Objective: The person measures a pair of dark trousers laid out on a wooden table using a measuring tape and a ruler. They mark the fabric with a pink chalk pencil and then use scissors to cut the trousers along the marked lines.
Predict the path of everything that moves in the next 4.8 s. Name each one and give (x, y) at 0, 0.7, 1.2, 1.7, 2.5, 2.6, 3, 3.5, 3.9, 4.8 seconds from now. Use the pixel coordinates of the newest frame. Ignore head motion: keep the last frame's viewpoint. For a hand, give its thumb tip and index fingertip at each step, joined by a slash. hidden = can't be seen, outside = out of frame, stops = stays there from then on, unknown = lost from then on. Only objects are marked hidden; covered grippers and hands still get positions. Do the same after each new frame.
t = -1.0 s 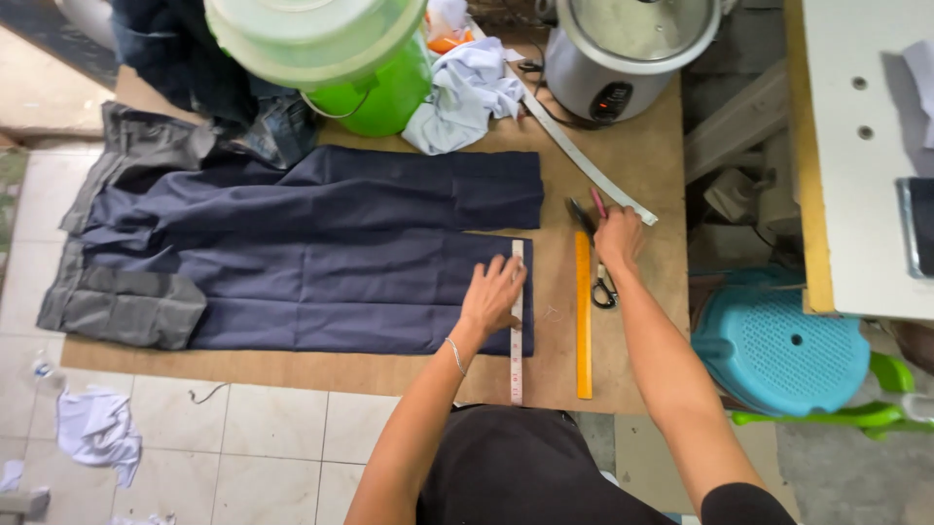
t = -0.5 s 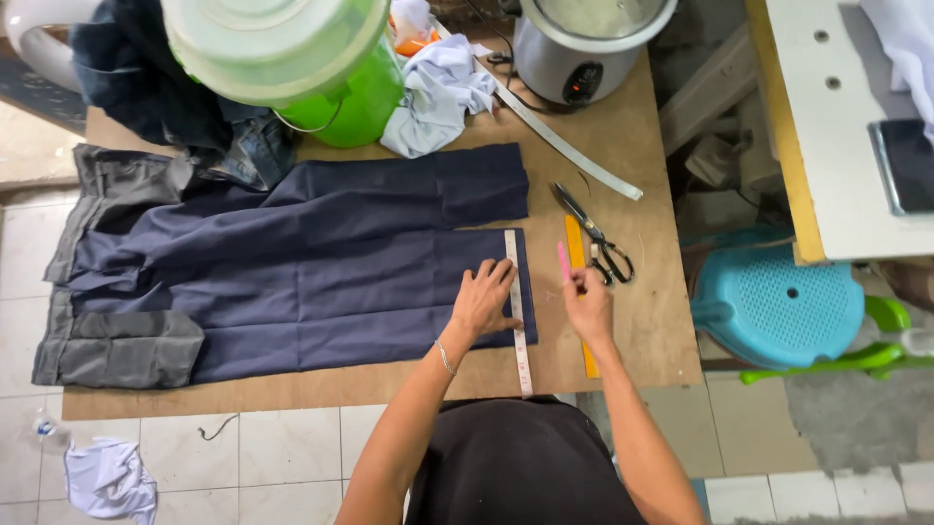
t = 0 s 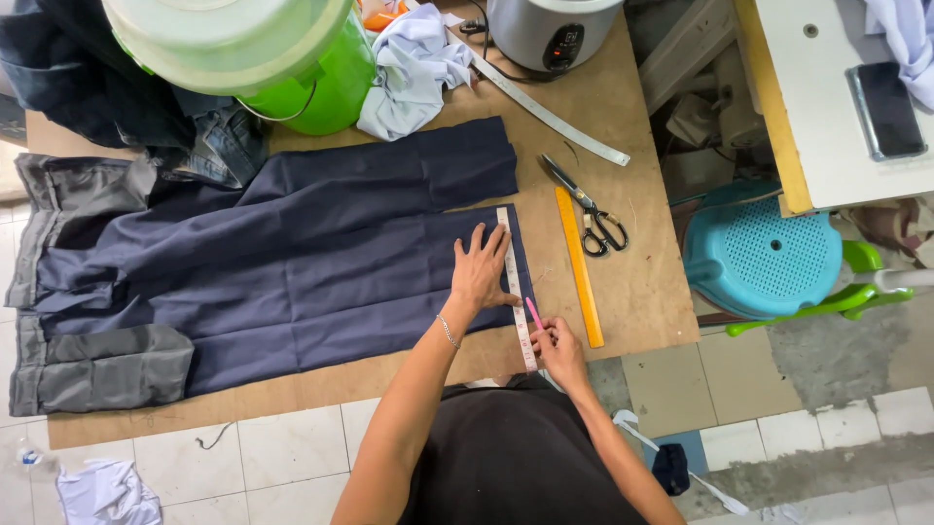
pink chalk pencil: (534, 315) (548, 289) (536, 292) (539, 299) (538, 244) (544, 245) (545, 260) (539, 300) (534, 300) (548, 284)
left hand: (519, 305)/(509, 235) (521, 306)/(507, 233) (518, 311)/(507, 235) (516, 311)/(507, 234) (512, 308)/(507, 233) (509, 304)/(508, 233) (513, 308)/(506, 233) (507, 302)/(509, 231) (510, 311)/(507, 234) (503, 314)/(506, 234)
right hand: (541, 330)/(541, 324) (550, 301)/(549, 300) (523, 313)/(535, 299) (526, 309)/(539, 303) (539, 250)/(537, 252) (542, 252)/(538, 257) (548, 265)/(539, 271) (532, 300)/(535, 299) (534, 303)/(536, 299) (555, 291)/(560, 292)

